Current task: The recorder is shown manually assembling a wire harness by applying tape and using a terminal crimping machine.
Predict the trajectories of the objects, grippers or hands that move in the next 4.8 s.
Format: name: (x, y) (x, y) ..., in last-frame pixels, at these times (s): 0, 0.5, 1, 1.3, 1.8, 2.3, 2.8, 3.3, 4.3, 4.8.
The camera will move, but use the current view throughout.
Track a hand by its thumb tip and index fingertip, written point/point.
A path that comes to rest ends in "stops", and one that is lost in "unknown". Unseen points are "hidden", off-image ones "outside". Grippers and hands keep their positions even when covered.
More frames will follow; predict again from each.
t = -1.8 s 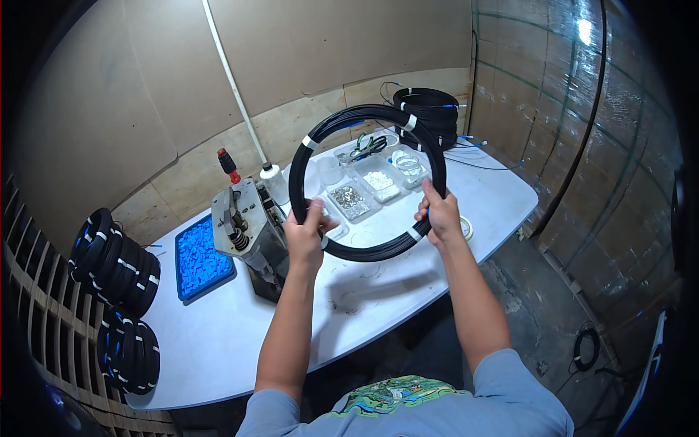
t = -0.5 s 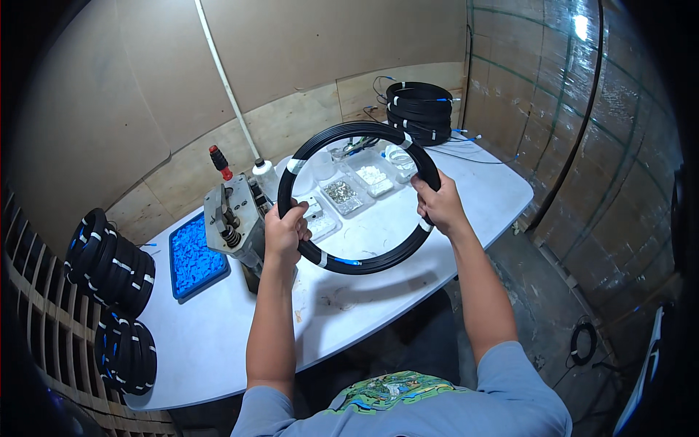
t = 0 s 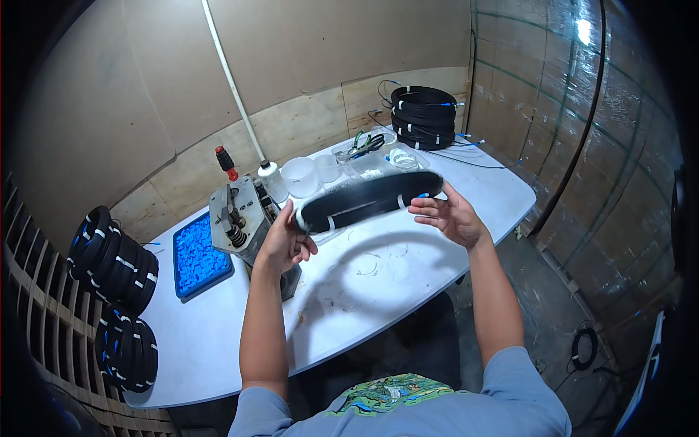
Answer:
black cable coil with four white tape bands: (369, 201) (373, 206) (368, 206) (378, 224) (357, 194) (363, 206) (362, 217) (358, 202) (360, 203) (363, 178)
left hand: (285, 198)/(316, 215) (322, 209)/(321, 218) (319, 208)/(316, 214) (334, 202)/(330, 205) (293, 197)/(297, 212) (303, 200)/(310, 204) (316, 202)/(310, 205) (302, 199)/(300, 211) (299, 195)/(296, 196) (283, 193)/(298, 191)
right hand: (439, 198)/(426, 178) (440, 186)/(430, 198) (432, 172)/(424, 181) (411, 159)/(413, 175) (423, 180)/(413, 186) (415, 191)/(414, 177) (404, 176)/(396, 162) (416, 176)/(411, 175) (421, 185)/(423, 168) (432, 187)/(421, 183)

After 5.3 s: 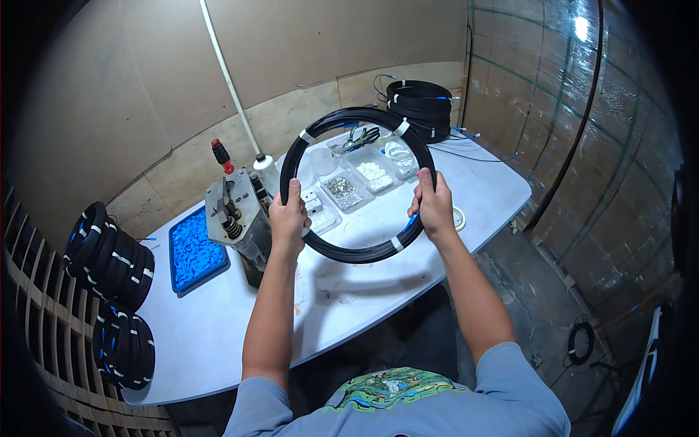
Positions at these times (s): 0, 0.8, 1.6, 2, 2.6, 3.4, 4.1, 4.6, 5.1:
black cable coil with four white tape bands: (358, 186) (374, 220) (356, 190) (359, 186) (359, 195) (373, 224) (357, 202) (358, 184) (361, 198)
left hand: (294, 178)/(301, 190) (333, 196)/(324, 195) (299, 185)/(297, 196) (257, 187)/(295, 181) (300, 190)/(302, 204) (327, 213)/(323, 205) (295, 195)/(292, 187) (293, 200)/(300, 216) (296, 191)/(295, 192)
right hand: (425, 167)/(417, 178) (404, 163)/(407, 168) (427, 172)/(420, 172) (451, 171)/(418, 167) (429, 170)/(417, 181) (401, 164)/(408, 177) (423, 173)/(420, 163) (427, 187)/(417, 186) (430, 175)/(422, 176)

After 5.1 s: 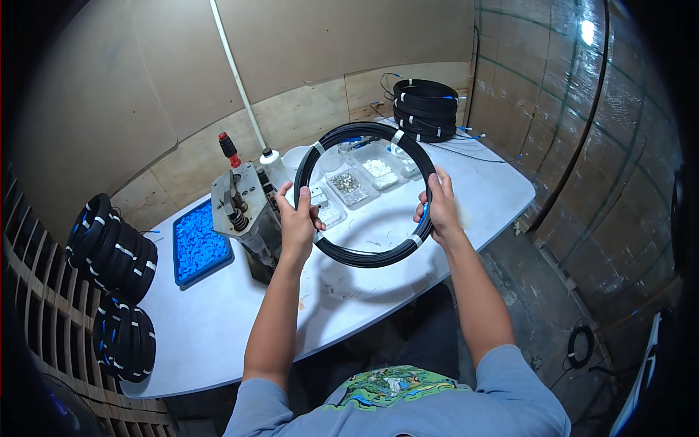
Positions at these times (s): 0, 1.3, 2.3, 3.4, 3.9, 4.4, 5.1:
black cable coil with four white tape bands: (365, 194) (369, 197) (345, 175) (354, 199) (355, 183) (365, 215) (362, 196)
left hand: (300, 186)/(299, 188) (313, 199)/(312, 203) (290, 197)/(291, 208) (293, 198)/(290, 207) (291, 197)/(293, 206) (319, 202)/(312, 202) (297, 198)/(298, 210)
right hand: (434, 172)/(426, 174) (423, 173)/(423, 177) (419, 177)/(412, 182) (421, 161)/(410, 147) (417, 160)/(416, 151) (394, 180)/(394, 138) (425, 162)/(419, 160)

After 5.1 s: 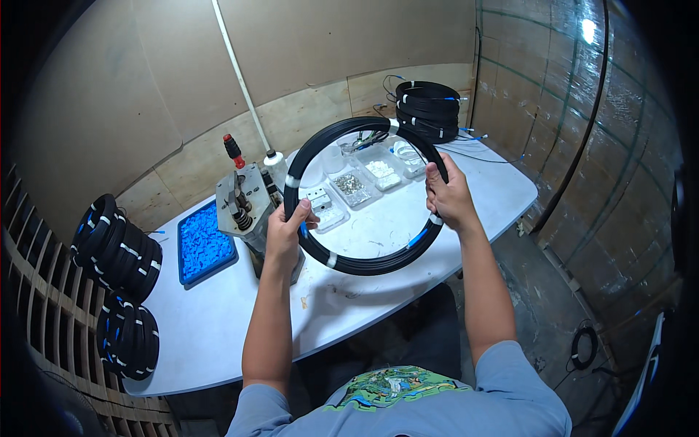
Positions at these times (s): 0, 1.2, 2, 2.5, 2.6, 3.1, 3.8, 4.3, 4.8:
black cable coil with four white tape bands: (366, 196) (330, 187) (183, 297) (156, 343) (151, 347) (111, 327) (123, 324) (120, 329) (120, 329)
left hand: (302, 197)/(303, 209) (269, 200)/(268, 218) (143, 346)/(157, 354) (140, 388)/(133, 383) (137, 388)/(128, 384) (91, 354)/(88, 354) unknown
right hand: (427, 162)/(421, 161) (402, 165)/(396, 169) (218, 236)/(217, 240) (169, 301)/(165, 284) (164, 312)/(155, 286) (117, 290)/(113, 273) (127, 291)/(122, 278) stops

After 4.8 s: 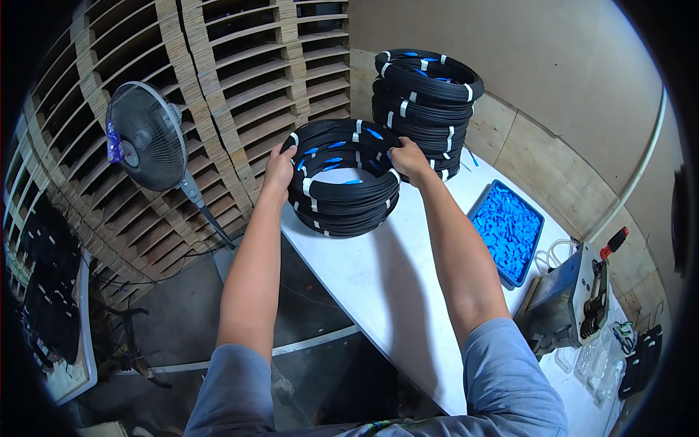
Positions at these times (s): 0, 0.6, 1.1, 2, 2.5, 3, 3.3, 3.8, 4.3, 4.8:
left hand: (295, 147)/(286, 143) (297, 149)/(285, 143) (297, 149)/(287, 144) (314, 135)/(295, 122) (559, 264)/(567, 233) unknown
right hand: (394, 155)/(401, 141) (396, 153)/(402, 136) (393, 152)/(403, 137) (408, 144)/(413, 140) (598, 387)/(605, 378) unknown

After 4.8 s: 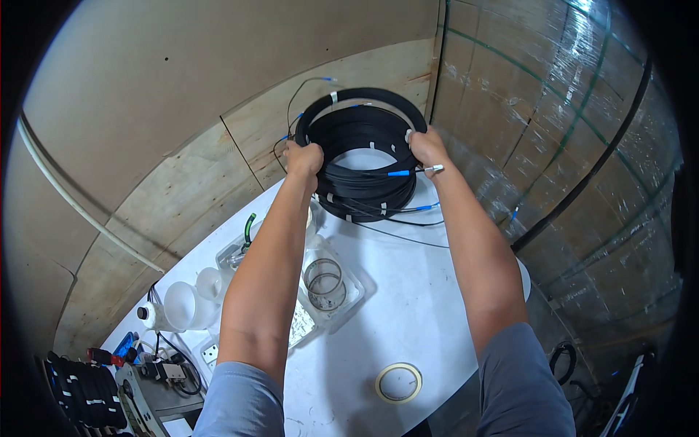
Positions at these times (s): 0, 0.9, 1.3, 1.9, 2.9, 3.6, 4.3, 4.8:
black cable coil with loose blue connector ends: (360, 137) (342, 274) (335, 412) outside outside outside outside (312, 405)
left hand: (316, 153)/(297, 144) (262, 265)/(226, 220) (251, 386)/(246, 376) (241, 430)/(237, 426) (257, 434)/(251, 435) (255, 413)/(250, 419) (255, 424)/(250, 423) (264, 392)/(263, 390)
right hand: (412, 137)/(413, 132) (446, 264)/(454, 248) (437, 386)/(450, 359) (411, 430)/(415, 407) outside/(409, 421) (400, 425)/(420, 398) (397, 421)/(413, 398) (367, 385)/(371, 364)

